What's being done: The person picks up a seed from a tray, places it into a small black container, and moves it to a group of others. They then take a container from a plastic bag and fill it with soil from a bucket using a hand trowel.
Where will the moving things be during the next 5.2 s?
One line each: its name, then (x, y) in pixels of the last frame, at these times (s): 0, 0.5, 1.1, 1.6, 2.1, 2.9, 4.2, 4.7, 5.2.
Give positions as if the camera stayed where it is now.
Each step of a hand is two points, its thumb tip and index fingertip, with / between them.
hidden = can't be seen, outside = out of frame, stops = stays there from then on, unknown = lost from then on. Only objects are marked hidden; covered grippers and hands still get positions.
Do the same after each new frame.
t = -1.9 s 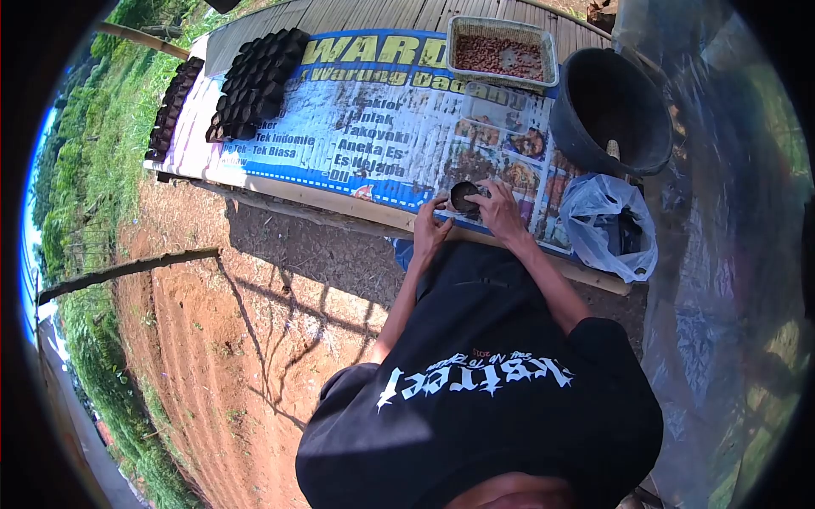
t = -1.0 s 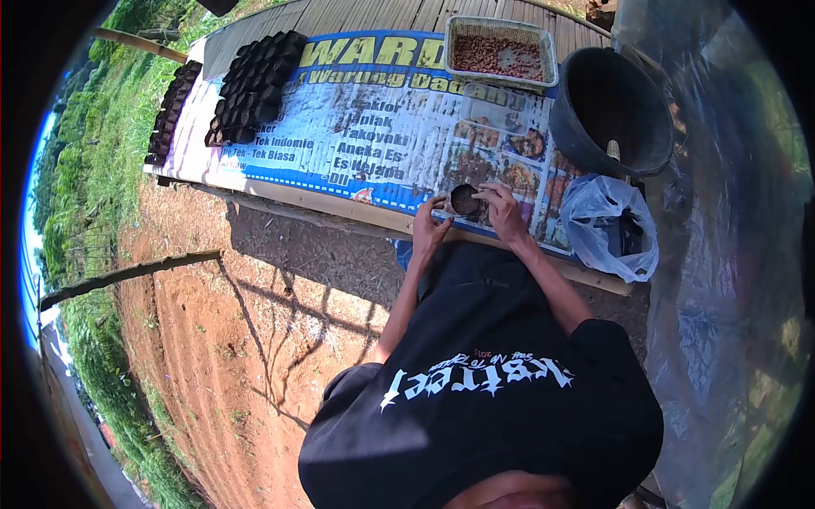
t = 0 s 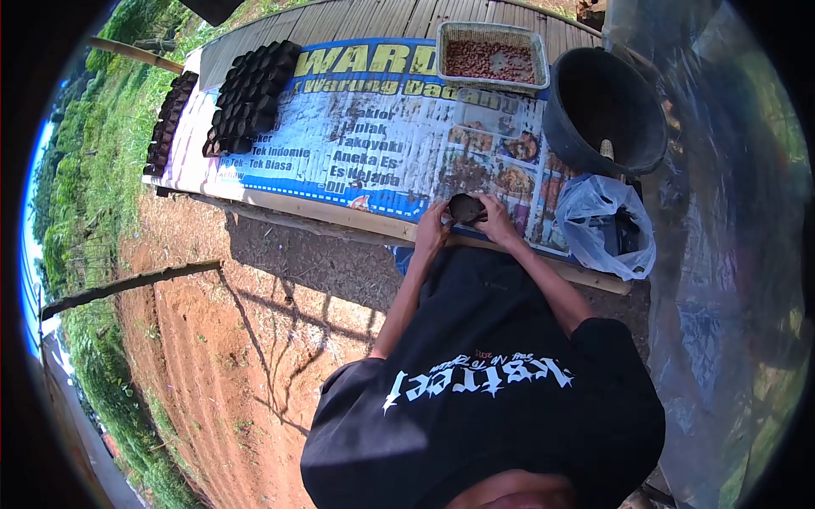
left hand: (453, 221)/(450, 204) (454, 202)/(445, 206) (454, 209)/(448, 212) (456, 203)/(449, 197) (458, 204)/(452, 206) (468, 197)/(464, 192) (468, 201)/(461, 200) (454, 203)/(450, 197) (448, 211)/(447, 190)
right hand: (472, 217)/(472, 194) (474, 208)/(483, 215) (480, 208)/(487, 213) (481, 208)/(490, 218) (488, 202)/(494, 209) (480, 215)/(487, 224) (489, 210)/(496, 218) (497, 203)/(499, 201) (465, 214)/(472, 189)

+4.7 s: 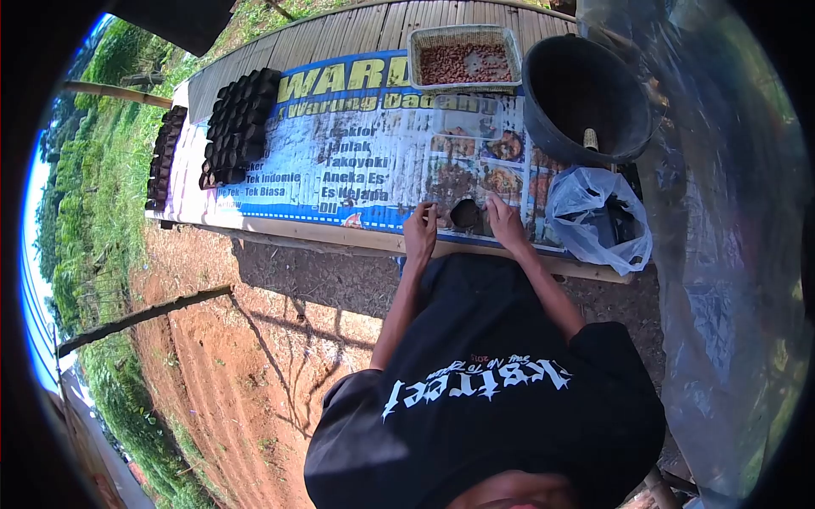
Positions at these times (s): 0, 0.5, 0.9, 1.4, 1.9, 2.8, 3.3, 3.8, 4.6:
small black planting bag: (466, 214) (454, 209) (362, 191) (265, 184) (248, 176) (244, 170) stops
hand trowel with pale handle: (590, 139) (590, 139) (590, 139) (590, 139) (590, 139) (590, 139) (590, 139) (590, 139) (592, 122)
left hand: (441, 213)/(437, 207) (437, 221)/(434, 200) (358, 209)/(348, 192) (266, 197)/(257, 189) (248, 188)/(241, 180) (260, 183)/(257, 180) (332, 184)/(334, 173) (417, 188)/(420, 183) (510, 133)/(504, 116)
right hand: (485, 208)/(487, 205) (455, 222)/(459, 196) (369, 205)/(367, 180) (273, 193)/(268, 174) (254, 181)/(252, 165) (286, 170)/(289, 170) (400, 196)/(404, 198) (502, 173)/(508, 162) (579, 134)/(593, 117)

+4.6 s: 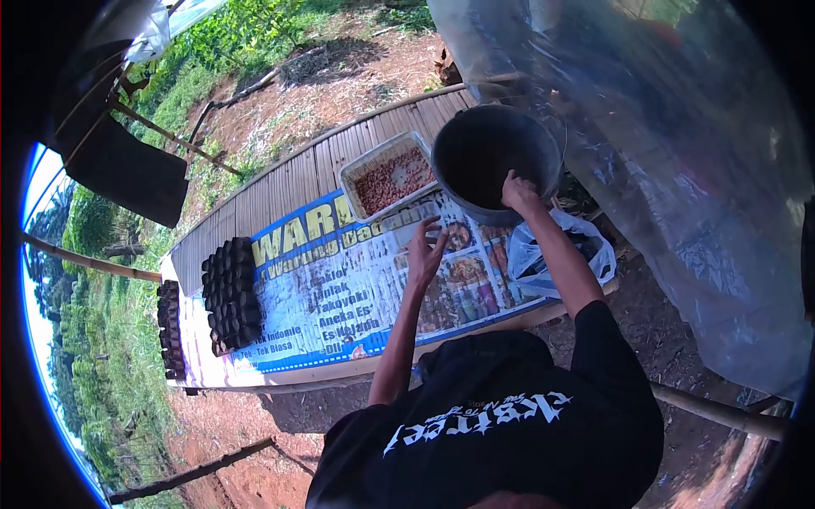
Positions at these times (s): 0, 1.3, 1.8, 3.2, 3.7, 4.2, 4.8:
small black planting bag: hidden hidden (562, 262) (556, 254) (553, 240) (546, 243) (526, 227)
hand trowel with pale handle: (512, 177) (511, 195) stops
left hand: (446, 232)/(436, 219) (536, 252)/(552, 237) (539, 263)/(549, 247) (544, 249)/(551, 239) (542, 242)/(536, 232) (532, 244)/(528, 235) (513, 247)/(512, 242)
right hand: (506, 194)/(512, 171) (592, 260)/(597, 248) (586, 264)/(589, 252) (556, 274)/(562, 261) (563, 261)/(565, 256) (561, 258)/(557, 258) (548, 242)/(555, 239)

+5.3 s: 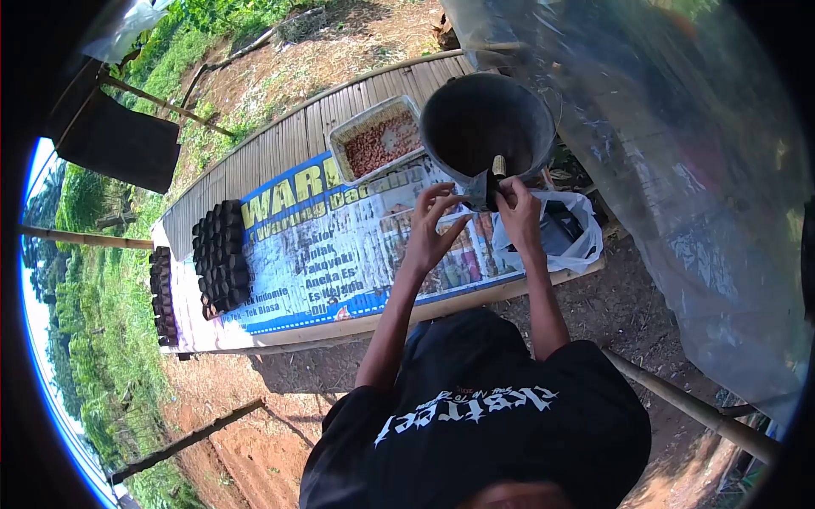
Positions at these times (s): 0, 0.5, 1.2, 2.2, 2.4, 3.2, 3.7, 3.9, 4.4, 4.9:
small black planting bag: (480, 192) (450, 204) (456, 163) (473, 152) (473, 152) (476, 154) (472, 153) (473, 154) (464, 140) (463, 139)
left hand: (468, 215)/(463, 197) (420, 205)/(429, 212) (423, 157)/(419, 146) (466, 140)/(461, 133) (464, 140)/(459, 135) (464, 151)/(466, 133) (467, 147)/(463, 140) (466, 148)/(462, 142) (451, 122)/(451, 117) (456, 125)/(452, 122)
right hand: (497, 191)/(500, 190) (469, 204)/(471, 201) (479, 155)/(485, 158) (490, 141)/(498, 143) (487, 145)/(497, 144) (494, 153)/(500, 148) (485, 152)/(493, 149) (486, 154)/(496, 148) (492, 151)/(503, 145) (481, 147)/(480, 130)

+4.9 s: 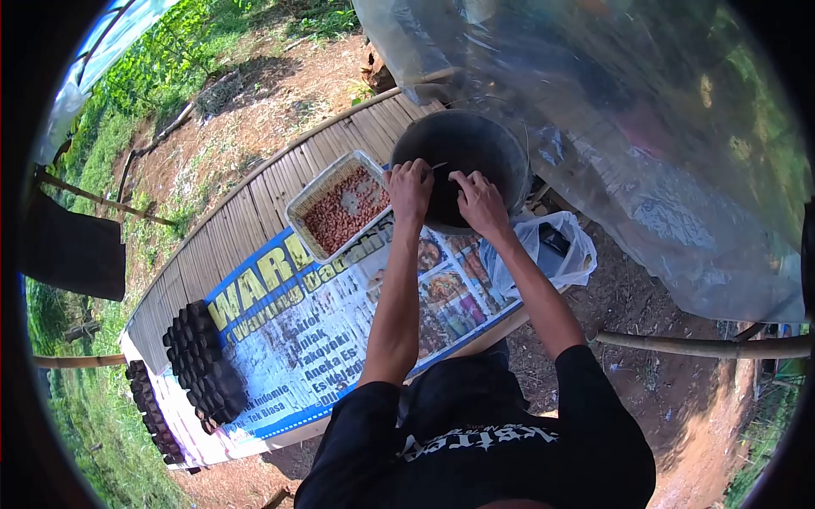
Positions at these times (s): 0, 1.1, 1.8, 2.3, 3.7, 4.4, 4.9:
hand trowel with pale handle: hidden (475, 186) (488, 160) (476, 179) (503, 178) (497, 173) (496, 173)
left hand: (431, 174)/(426, 172) (425, 175)/(423, 175) (419, 168)/(416, 169) (415, 166)/(413, 166) (434, 182)/(428, 177) stops
right hand: (463, 193)/(458, 175) (473, 206)/(481, 181) (496, 171)/(493, 166) (488, 186)/(478, 181) (527, 173)/(513, 160) (522, 168)/(507, 157) (521, 168)/(506, 157)

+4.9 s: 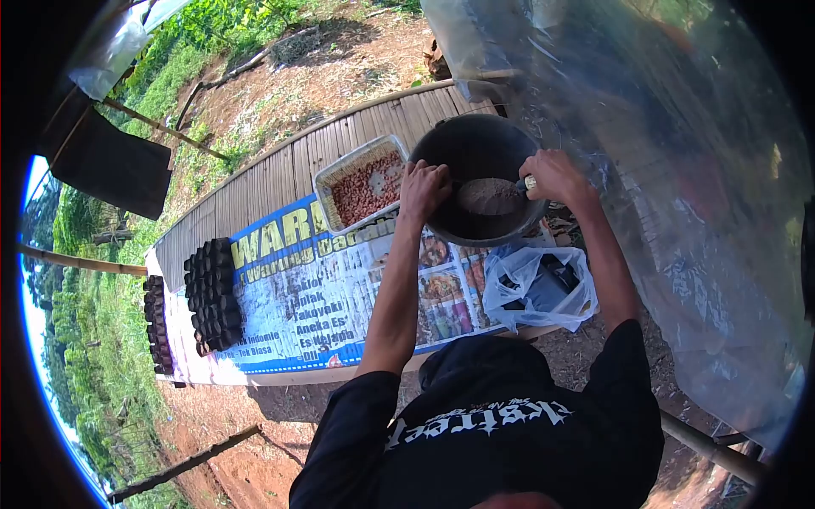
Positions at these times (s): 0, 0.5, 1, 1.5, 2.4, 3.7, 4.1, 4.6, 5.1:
hand trowel with pale handle: (509, 191) (518, 195) (512, 183) (496, 188) (512, 193) (497, 179) (500, 174) (500, 182) (497, 208)
right hand: (536, 192)/(524, 177) (545, 196)/(533, 181) (525, 181)/(523, 181) (507, 198)/(502, 188) (535, 193)/(527, 178) (519, 176)/(509, 162) (522, 171)/(519, 159) (507, 183)/(506, 182) (509, 210)/(502, 198)

